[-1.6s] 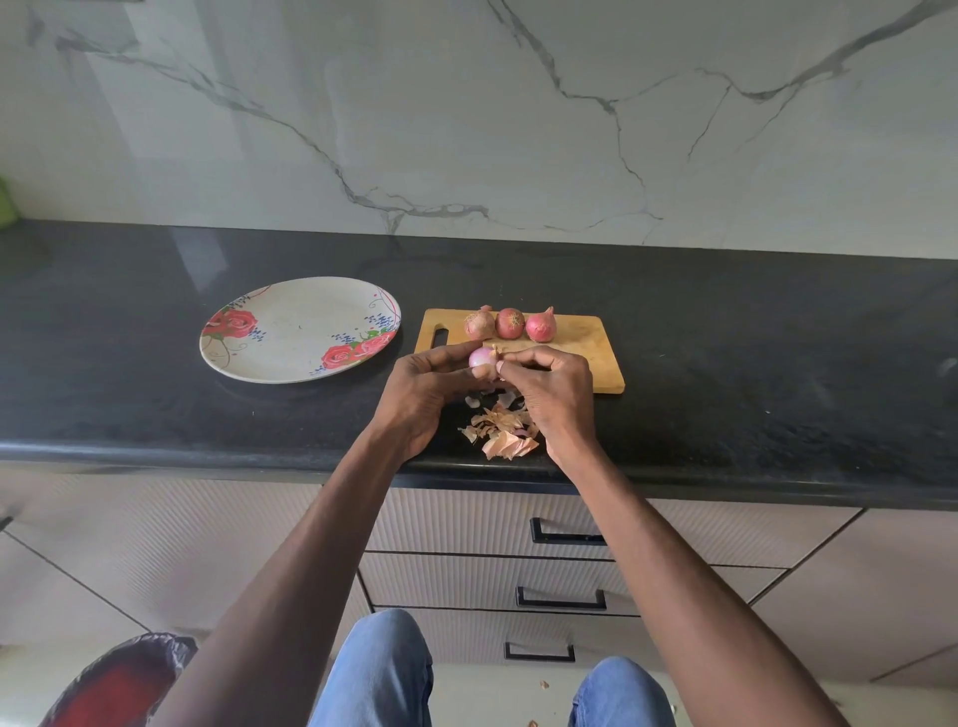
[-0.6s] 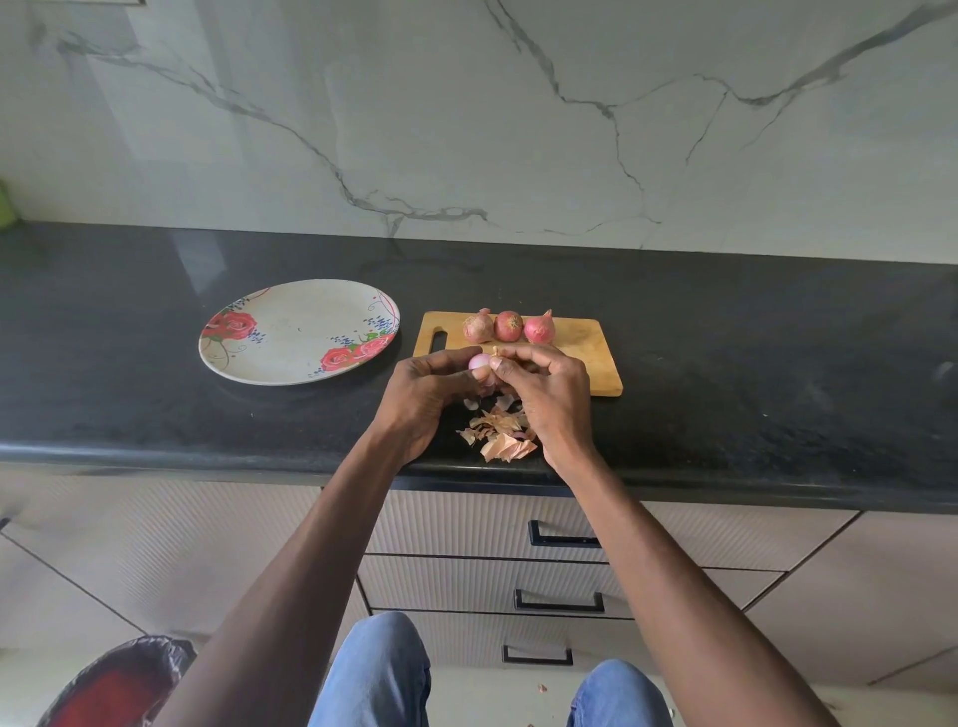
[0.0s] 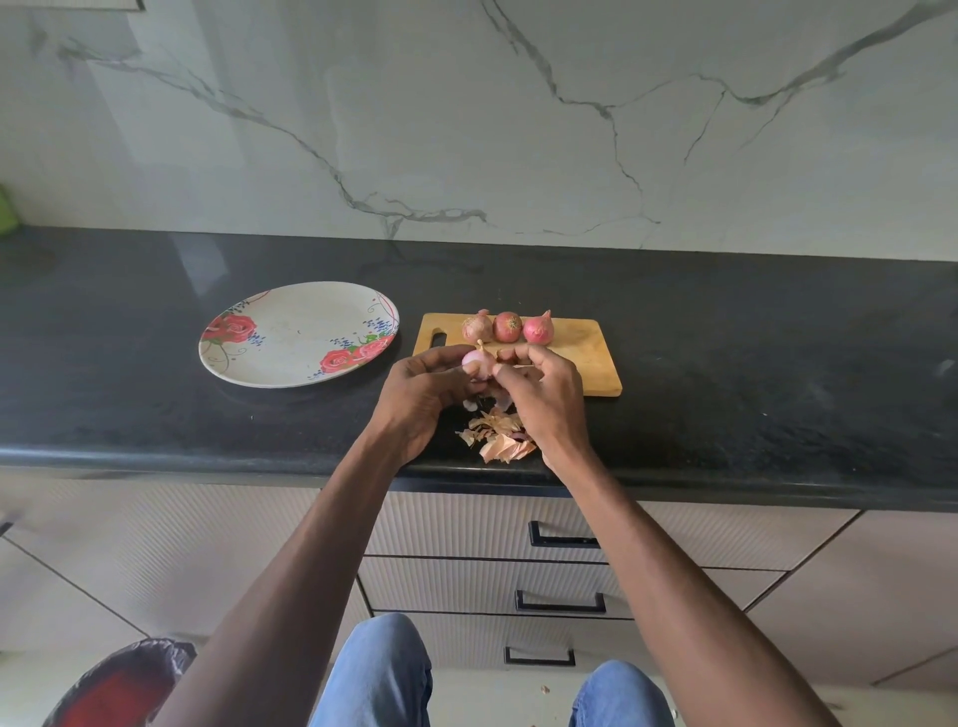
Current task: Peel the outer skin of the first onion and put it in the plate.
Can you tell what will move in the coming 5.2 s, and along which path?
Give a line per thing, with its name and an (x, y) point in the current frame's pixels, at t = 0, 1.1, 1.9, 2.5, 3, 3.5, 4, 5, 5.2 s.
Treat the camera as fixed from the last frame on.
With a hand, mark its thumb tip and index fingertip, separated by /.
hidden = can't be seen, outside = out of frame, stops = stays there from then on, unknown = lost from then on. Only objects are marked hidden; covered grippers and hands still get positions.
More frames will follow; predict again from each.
left hand: (471, 380)/(480, 357) (476, 375)/(476, 359) (480, 365)/(474, 352) (458, 348)/(472, 363) (466, 352)/(472, 365) (464, 351)/(470, 366) (464, 366)/(472, 339) (465, 354)/(474, 360) (472, 352)/(481, 357)
right hand: (494, 363)/(493, 362) (484, 362)/(490, 357) (496, 362)/(498, 372) (496, 371)/(508, 376) (479, 374)/(488, 337) (481, 376)/(487, 374) (501, 371)/(496, 361) (490, 369)/(494, 349) (491, 366)/(489, 362)

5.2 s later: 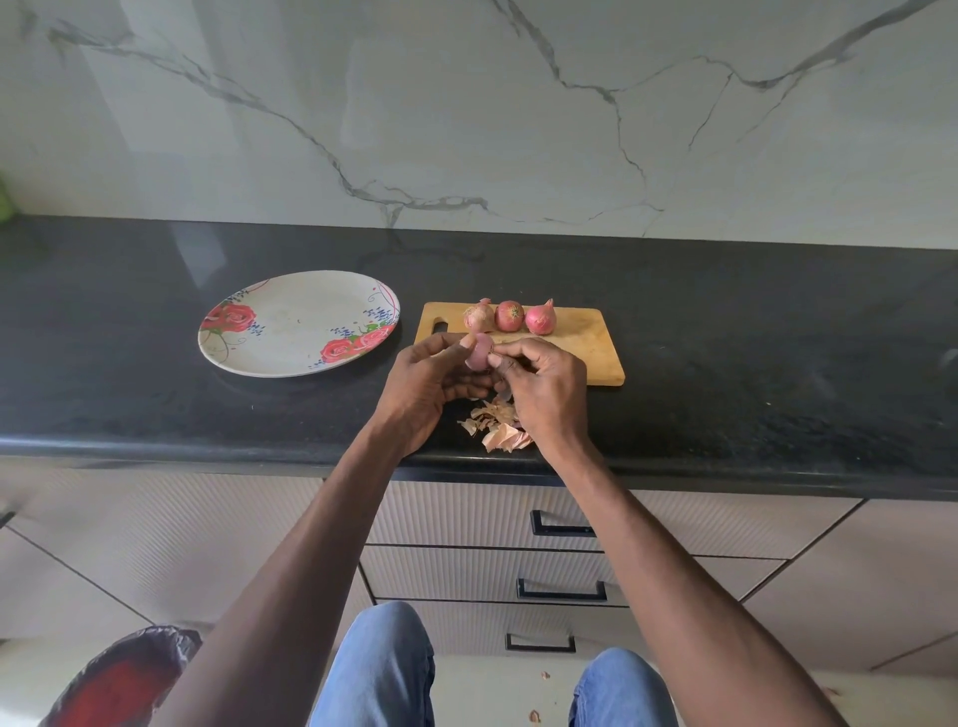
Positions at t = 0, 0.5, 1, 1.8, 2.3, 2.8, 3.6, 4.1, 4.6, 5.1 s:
small pale purple onion: (479, 352) (485, 357) (486, 356) (474, 345) (485, 348) (482, 354) (460, 347) (470, 349) (482, 355) (485, 348)
left hand: (474, 340)/(483, 346) (485, 352)/(492, 353) (479, 351)/(488, 354) (474, 353)/(476, 337) (485, 354)/(485, 344) (475, 352)/(483, 354) (463, 338)/(456, 343) (470, 344)/(468, 345) (483, 355)/(483, 352) (490, 349)/(484, 339)
right hand: (493, 355)/(491, 351) (507, 357)/(497, 358) (508, 357)/(502, 354) (491, 335)/(501, 379) (509, 337)/(492, 353) (505, 340)/(492, 367) (499, 354)/(519, 321) (523, 347)/(518, 335) (495, 337)/(494, 346) (507, 334)/(501, 348)

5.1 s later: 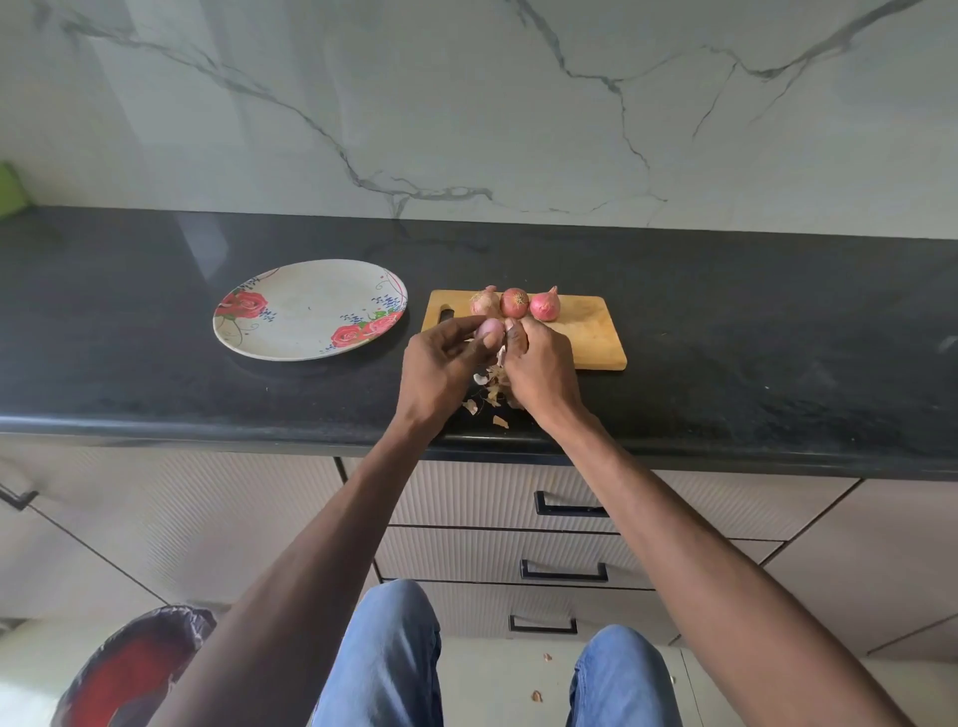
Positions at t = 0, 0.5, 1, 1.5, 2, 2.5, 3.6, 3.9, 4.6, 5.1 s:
small pale purple onion: (491, 333) (476, 335) (485, 337) (469, 329) (468, 327) (474, 327) (477, 340) (475, 342) (460, 336) (478, 347)
left hand: (496, 333)/(491, 324) (467, 333)/(475, 329) (486, 338)/(479, 333) (454, 323)/(471, 319) (448, 322)/(457, 328) (480, 324)/(476, 330) (472, 325)/(477, 326) (471, 319)/(487, 347) (446, 300)/(468, 341) (470, 317)/(480, 339)
right hand: (512, 319)/(507, 333) (504, 335)/(502, 320) (509, 338)/(505, 339) (511, 318)/(518, 347) (509, 330)/(503, 341) (497, 344)/(493, 354) (497, 337)/(492, 318) (500, 333)/(494, 351) (497, 332)/(490, 313) (512, 319)/(506, 333)

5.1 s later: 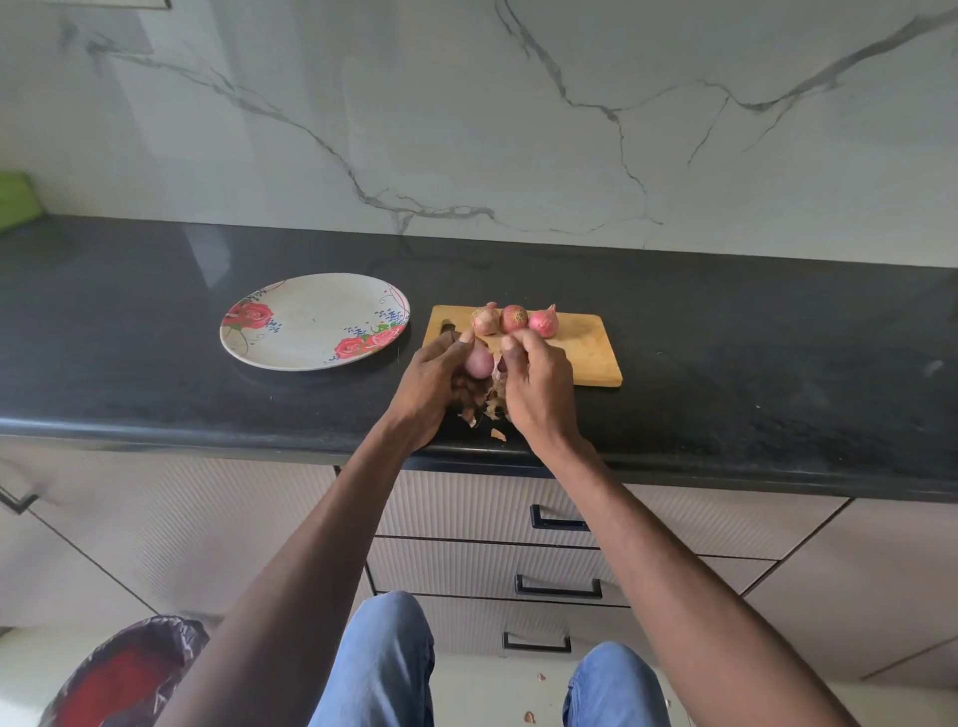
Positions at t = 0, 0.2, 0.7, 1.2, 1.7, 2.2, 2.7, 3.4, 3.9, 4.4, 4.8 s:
small pale purple onion: (477, 361) (474, 355) (474, 346) (480, 349) (468, 342) (477, 347) (470, 345) (456, 339) (273, 312) (273, 336) (265, 333)
left hand: (471, 332)/(480, 353) (462, 332)/(467, 347) (460, 331)/(468, 344) (467, 343)/(484, 357) (452, 336)/(473, 349) (470, 338)/(469, 355) (455, 332)/(473, 349) (471, 354)/(459, 330) (289, 316)/(262, 308) (276, 334)/(261, 318) (262, 325)/(245, 304)
right hand: (512, 335)/(505, 348) (532, 347)/(520, 332) (468, 367)/(486, 365) (500, 363)/(495, 372) (494, 360)/(497, 327) (497, 359)/(493, 363) (491, 356)/(501, 330) (512, 364)/(508, 345) (355, 328)/(351, 319) (339, 339)/(337, 334) (346, 335)/(335, 323)

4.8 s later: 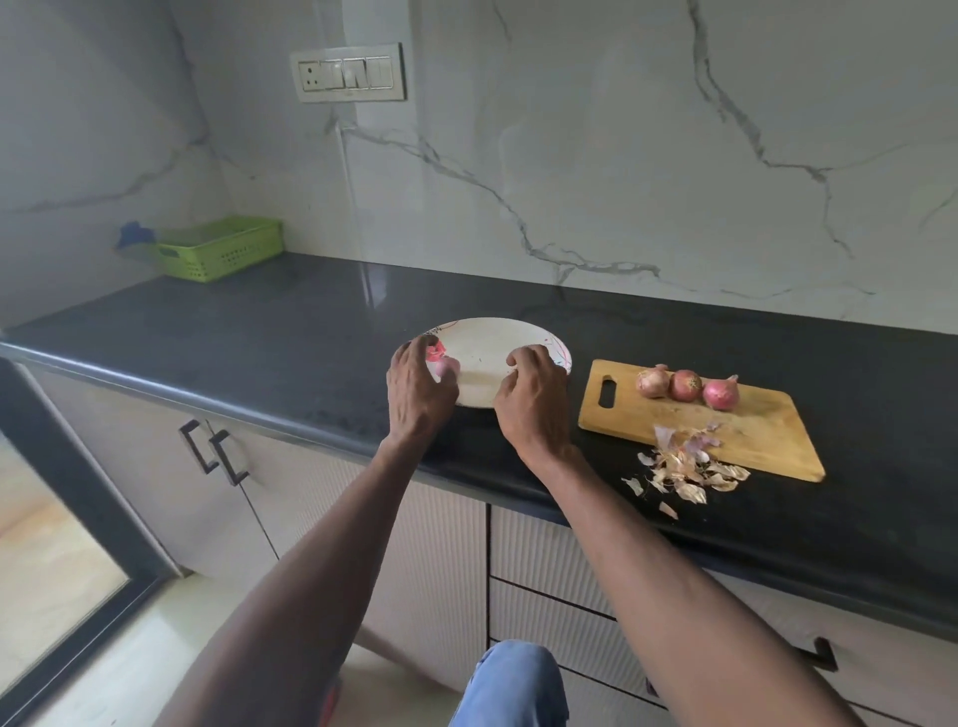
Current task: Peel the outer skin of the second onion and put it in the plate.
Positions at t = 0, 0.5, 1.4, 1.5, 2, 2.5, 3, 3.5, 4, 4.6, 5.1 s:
small pinkish-red onion: (720, 394) (720, 394) (716, 389) (710, 397) (712, 394) (707, 398) (696, 388) (684, 395) (686, 396) (684, 388) (687, 395)
left hand: (446, 361)/(434, 341) (664, 362)/(667, 344) (689, 380)/(684, 357) (706, 407)/(696, 373) (701, 398)/(701, 379) (697, 396)/(701, 384) (700, 409)/(698, 384) (691, 414)/(688, 377) (691, 416)/(689, 390) (685, 402)/(687, 380) (687, 408)/(696, 381)
right hand: (516, 380)/(509, 367) (756, 378)/(745, 366) (703, 411)/(721, 377) (703, 418)/(717, 381) (702, 413)/(724, 374) (712, 414)/(720, 386) (708, 396)/(712, 378) (701, 398)/(699, 388) (712, 396)/(707, 399) (704, 396)/(708, 387) (698, 403)/(715, 414)

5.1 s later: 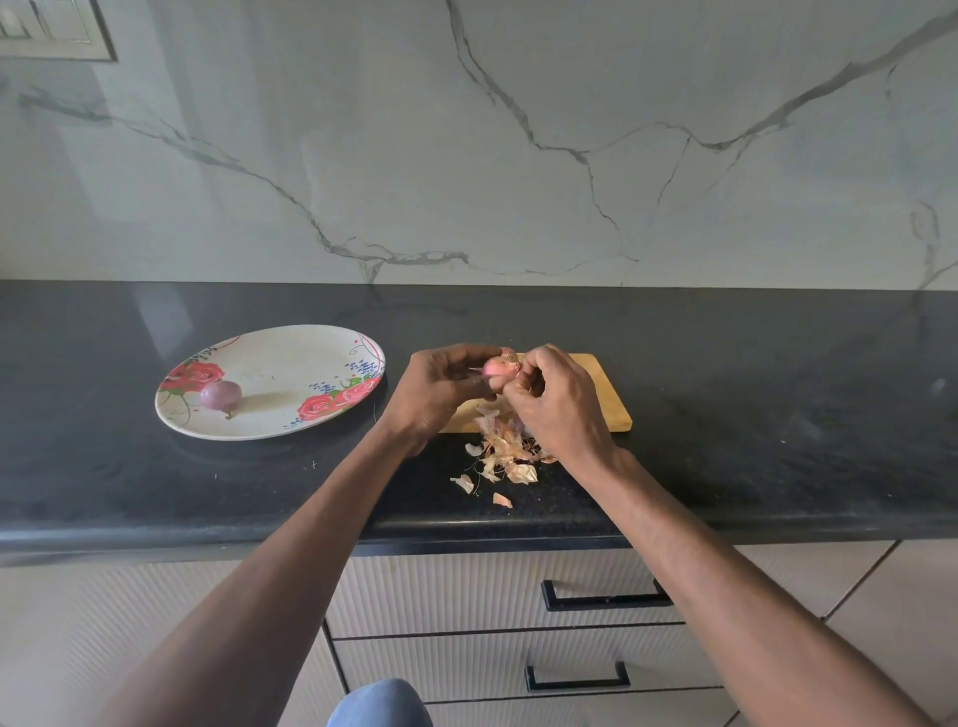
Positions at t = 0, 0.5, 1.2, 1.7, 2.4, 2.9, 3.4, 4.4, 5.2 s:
left hand: (504, 384)/(507, 354) (491, 366)/(498, 353) (499, 377)/(504, 353) (500, 376)/(507, 359) (494, 362)/(497, 354) (498, 370)/(499, 362) (475, 366)/(502, 363) (494, 365)/(492, 361) (482, 350)/(500, 367)
right hand: (514, 377)/(530, 385) (511, 369)/(517, 354) (520, 373)/(521, 371) (514, 371)/(533, 380) (524, 358)/(518, 371) (520, 365)/(517, 366) (524, 360)/(518, 366) (514, 370)/(510, 369) (518, 368)/(522, 378)

